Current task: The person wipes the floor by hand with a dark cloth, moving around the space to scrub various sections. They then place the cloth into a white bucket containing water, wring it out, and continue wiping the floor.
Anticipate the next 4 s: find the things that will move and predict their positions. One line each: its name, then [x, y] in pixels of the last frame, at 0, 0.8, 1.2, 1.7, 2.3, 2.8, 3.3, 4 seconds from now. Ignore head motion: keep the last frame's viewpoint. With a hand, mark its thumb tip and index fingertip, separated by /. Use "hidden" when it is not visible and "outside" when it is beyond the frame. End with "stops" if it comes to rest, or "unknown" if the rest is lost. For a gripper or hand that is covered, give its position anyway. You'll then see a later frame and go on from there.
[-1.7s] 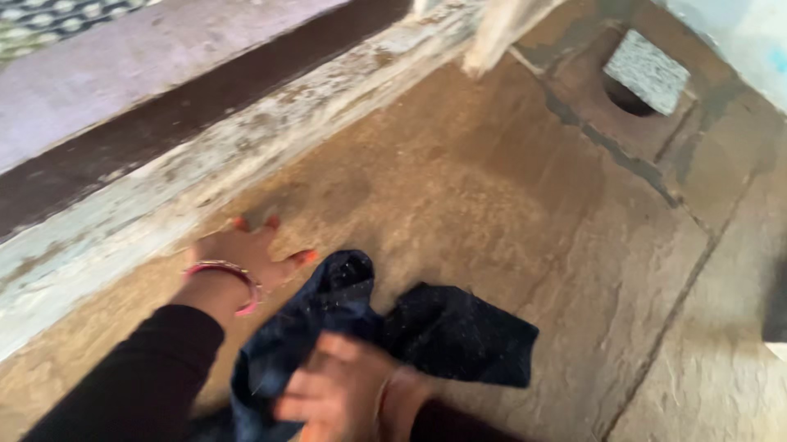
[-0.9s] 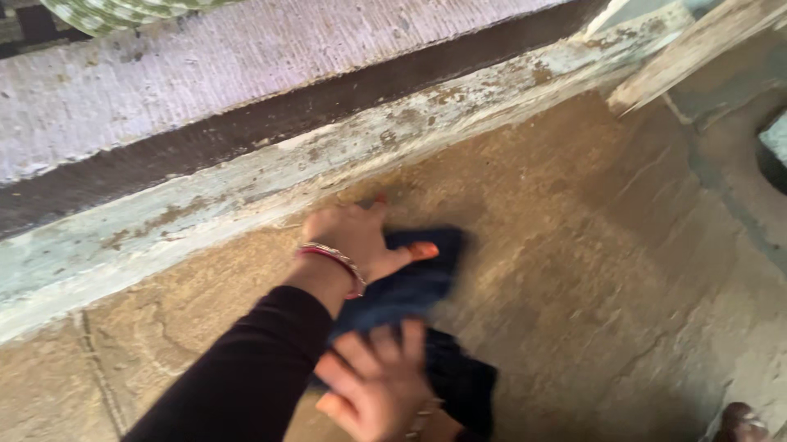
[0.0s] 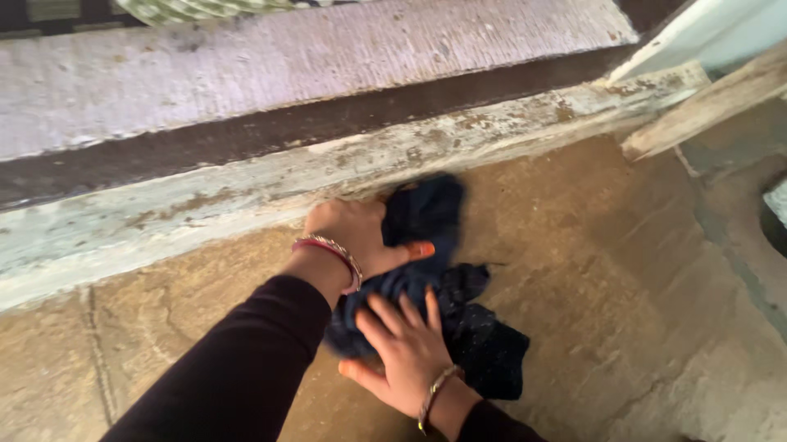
dark navy cloth: [430, 289] [197, 336] [400, 246] [315, 359] [604, 397] [669, 280] [746, 322] outside
left hand: [432, 252]/[376, 198] [117, 338]/[94, 324] [156, 383]/[115, 334] [221, 349]/[161, 352] [420, 330]/[378, 310] [615, 311]/[601, 254] [700, 287]/[728, 215] [762, 229]/[735, 170]
right hand: [356, 358]/[375, 307] outside/[28, 426] [383, 269]/[414, 221] outside/[209, 402] outside/[524, 390] [683, 259]/[722, 236] unknown

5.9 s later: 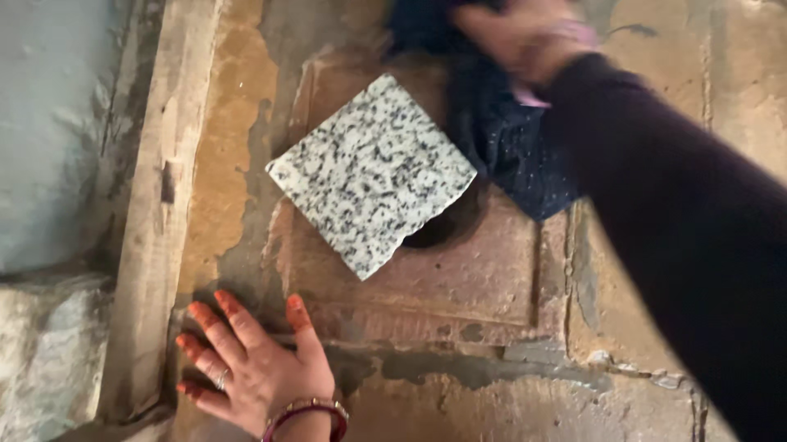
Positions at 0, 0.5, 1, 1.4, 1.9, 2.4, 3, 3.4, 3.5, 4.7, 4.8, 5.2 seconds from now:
dark navy cloth: [504, 98] [720, 251] [628, 259] outside [686, 406] outside outside outside outside outside outside outside
left hand: [294, 299]/[215, 291] [303, 296]/[227, 293] [332, 303]/[264, 295] [330, 290]/[260, 281] [343, 275]/[272, 261] [384, 285]/[303, 268] outside outside outside unknown
right hand: [468, 21]/[492, 6] outside [559, 248]/[572, 187] outside outside/[610, 360] [739, 293]/outside outside outside outside outside outside outside

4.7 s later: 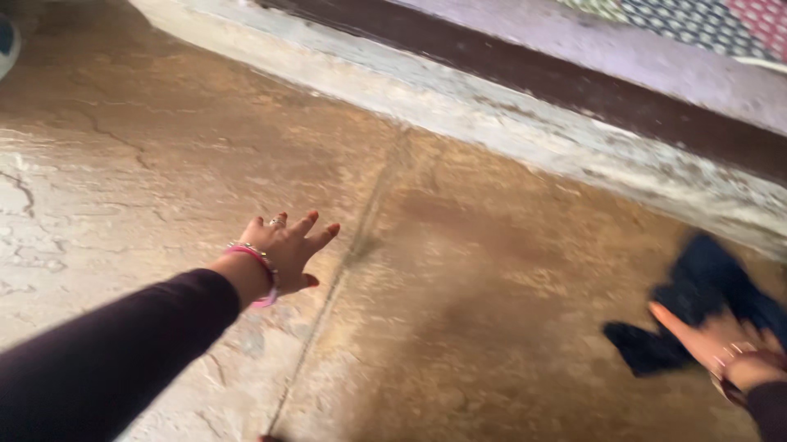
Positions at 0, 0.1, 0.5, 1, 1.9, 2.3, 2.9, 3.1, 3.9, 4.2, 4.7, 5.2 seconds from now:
dark navy cloth: [701, 301] [700, 324] [366, 332] [460, 156] [375, 160] [314, 397] [436, 171] [393, 312] [407, 287] [394, 320] [443, 251] [444, 221]
left hand: [319, 285]/[340, 227] [317, 277]/[321, 220] [319, 277]/[312, 219] [197, 337]/[154, 277] [150, 389]/[108, 368] [183, 419]/[147, 396] [192, 435]/[162, 388] [224, 346]/[191, 305] [242, 300]/[229, 252] [251, 303]/[237, 249] [238, 314]/[230, 247] [250, 309]/[234, 252]
right hand: [642, 311]/[682, 274] [645, 331]/[685, 297] [345, 385]/[327, 363] [429, 218]/[461, 162] [368, 187]/[381, 142] outside/[304, 392] [421, 244]/[448, 189] [395, 378]/[399, 321] [412, 340]/[403, 281] [425, 351]/[393, 287] [458, 321]/[444, 257] [462, 238]/[438, 173]

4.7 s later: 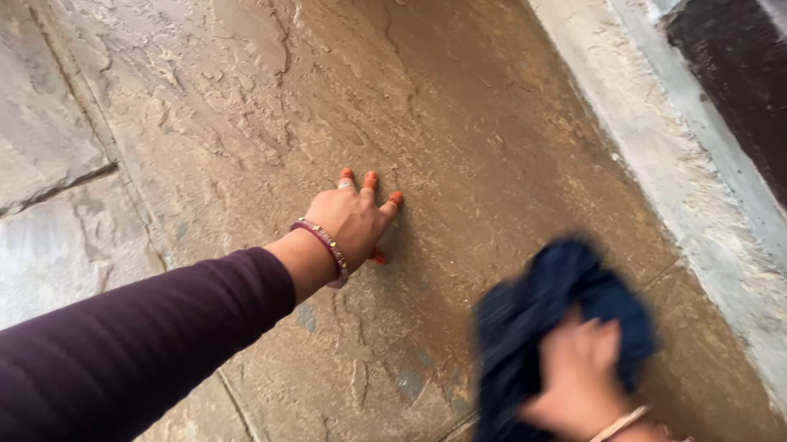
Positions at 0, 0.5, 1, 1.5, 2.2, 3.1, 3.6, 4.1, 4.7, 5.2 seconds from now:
dark navy cloth: [553, 331] [585, 312] [329, 387] [653, 267] outside [198, 107] outside outside outside outside
left hand: [359, 263]/[395, 191] [373, 267]/[395, 199] [364, 249]/[357, 210] [220, 259]/[189, 202] [49, 334]/[2, 296] [159, 267]/[86, 286] [177, 256]/[96, 280] [288, 36]/[233, 25] outside outside
right hand: [523, 406]/[547, 336] [590, 341]/[621, 268] outside/[311, 424] [608, 310]/[690, 271] outside/[74, 422] [255, 137]/[210, 92] [359, 22]/outside outside outside outside

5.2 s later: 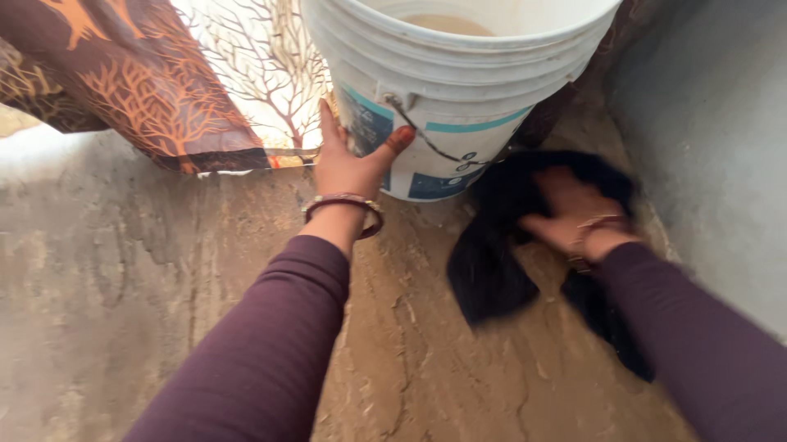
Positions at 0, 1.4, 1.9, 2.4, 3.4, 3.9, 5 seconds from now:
dark navy cloth: [541, 233] [441, 286] [488, 238] [587, 165] [455, 229] [601, 268] [444, 189]
white plastic bucket: [449, 86] outside outside [414, 59] outside [422, 16] outside
left hand: [412, 134]/[324, 105] [327, 242]/[338, 151] [459, 206]/[487, 172] [374, 231]/[409, 215] [358, 223]/[389, 179] [414, 182]/[468, 172] [252, 205]/[315, 170]
right hand: [526, 225]/[540, 177] [444, 310]/[473, 255] [472, 244]/[498, 201] [510, 180]/[533, 149] [432, 258]/[440, 231] [546, 314]/[592, 267] [446, 225]/[470, 195]

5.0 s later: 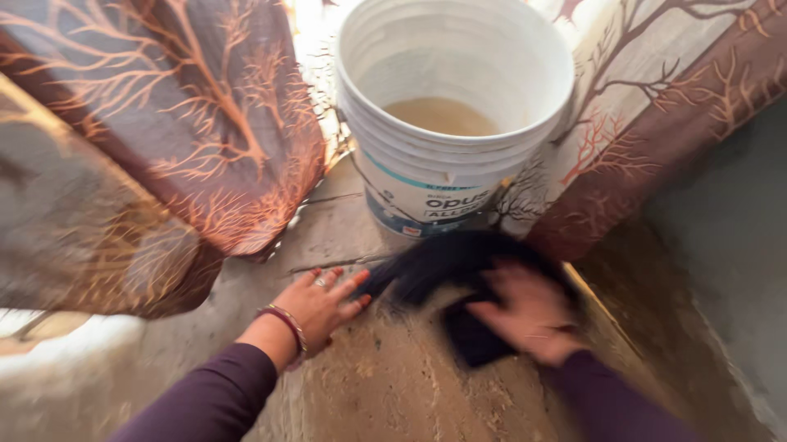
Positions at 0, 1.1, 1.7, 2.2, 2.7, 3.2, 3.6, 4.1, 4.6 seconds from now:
dark navy cloth: [473, 282] [682, 375] [465, 345] [524, 318] [391, 285] [670, 398] [527, 303] outside [696, 340]
left hand: [328, 339]/[371, 297] [459, 313]/[465, 252] [383, 306]/[384, 255] [303, 339]/[305, 283] [348, 276]/[341, 230] [410, 335]/[413, 277] [506, 323]/[504, 260] [494, 327]/[504, 256] [492, 376]/[516, 298]
right hand: [483, 316]/[497, 281] [595, 389]/[669, 381] [555, 374]/[605, 343] [448, 379]/[469, 330] [373, 316]/[391, 279] [583, 373]/[627, 363] [483, 333]/[497, 293] outside [654, 373]/[676, 332]

